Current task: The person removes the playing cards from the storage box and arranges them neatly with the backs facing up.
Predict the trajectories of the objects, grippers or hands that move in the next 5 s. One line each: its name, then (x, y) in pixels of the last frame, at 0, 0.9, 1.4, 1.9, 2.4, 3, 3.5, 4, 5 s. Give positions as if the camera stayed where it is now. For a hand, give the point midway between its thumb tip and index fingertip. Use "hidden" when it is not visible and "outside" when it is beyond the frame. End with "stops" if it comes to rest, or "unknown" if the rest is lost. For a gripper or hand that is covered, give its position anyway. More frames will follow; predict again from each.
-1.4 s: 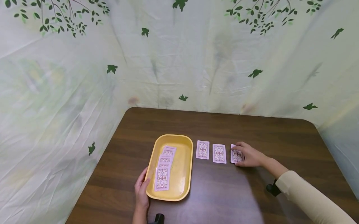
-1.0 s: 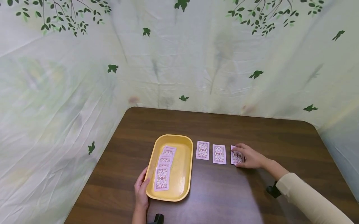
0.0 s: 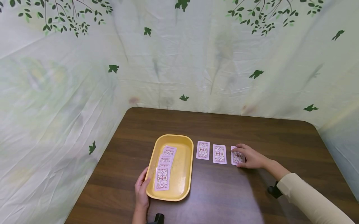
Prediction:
pink-backed playing card: (162, 179) (162, 179) (162, 179) (162, 179) (162, 179) (161, 181) (161, 181) (160, 181) (169, 167)
right hand: (228, 158) (210, 143) (171, 157) (156, 173) (153, 182) (154, 182) (153, 184) (154, 184) (160, 169)

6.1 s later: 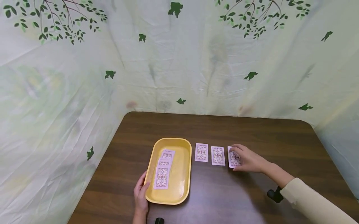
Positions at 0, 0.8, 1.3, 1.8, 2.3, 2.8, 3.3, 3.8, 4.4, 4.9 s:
pink-backed playing card: (235, 158) (253, 160) stops
right hand: (225, 160) (244, 164) (243, 163) (243, 162) (243, 163) (243, 162) (239, 147) (201, 142) (162, 162) (156, 175)

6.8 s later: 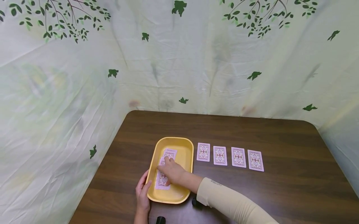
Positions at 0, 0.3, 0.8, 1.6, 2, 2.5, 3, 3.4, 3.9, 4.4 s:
pink-backed playing card: (162, 179) (162, 179) (162, 177) (166, 166) (176, 154) (198, 143) (206, 160) (203, 176) (202, 177) (201, 173)
right hand: (156, 177) (155, 179) (155, 177) (157, 167) (167, 155) (189, 143) (197, 159) (193, 175) (193, 179) (193, 175)

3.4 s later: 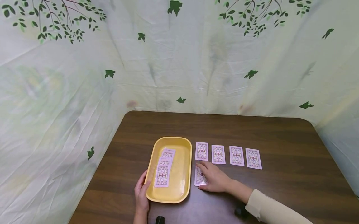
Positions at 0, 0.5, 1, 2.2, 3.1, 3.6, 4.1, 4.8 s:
right hand: (192, 175) (192, 178) (191, 174) (193, 173) (194, 161) (191, 139) (165, 148) (153, 172)

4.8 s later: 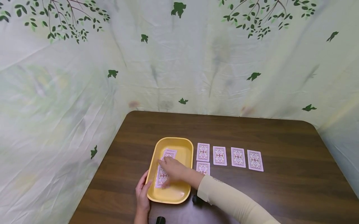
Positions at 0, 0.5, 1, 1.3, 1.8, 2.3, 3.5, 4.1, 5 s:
pink-backed playing card: (162, 177) (162, 176) (163, 174) (163, 175) (163, 175) (162, 175) (185, 151) (215, 163) (221, 182)
right hand: (155, 172) (156, 175) (156, 175) (156, 175) (156, 177) (156, 178) (177, 155) (207, 166) (213, 186)

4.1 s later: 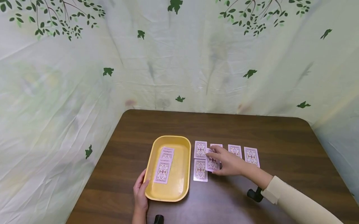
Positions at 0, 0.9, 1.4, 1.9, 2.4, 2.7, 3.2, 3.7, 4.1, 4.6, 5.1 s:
pink-backed playing card: (213, 160) (218, 179) (218, 176) stops
right hand: (204, 163) (210, 183) (210, 180) (211, 179) (211, 179) (211, 179) (211, 179) (210, 169) (196, 152) (174, 151) (159, 162)

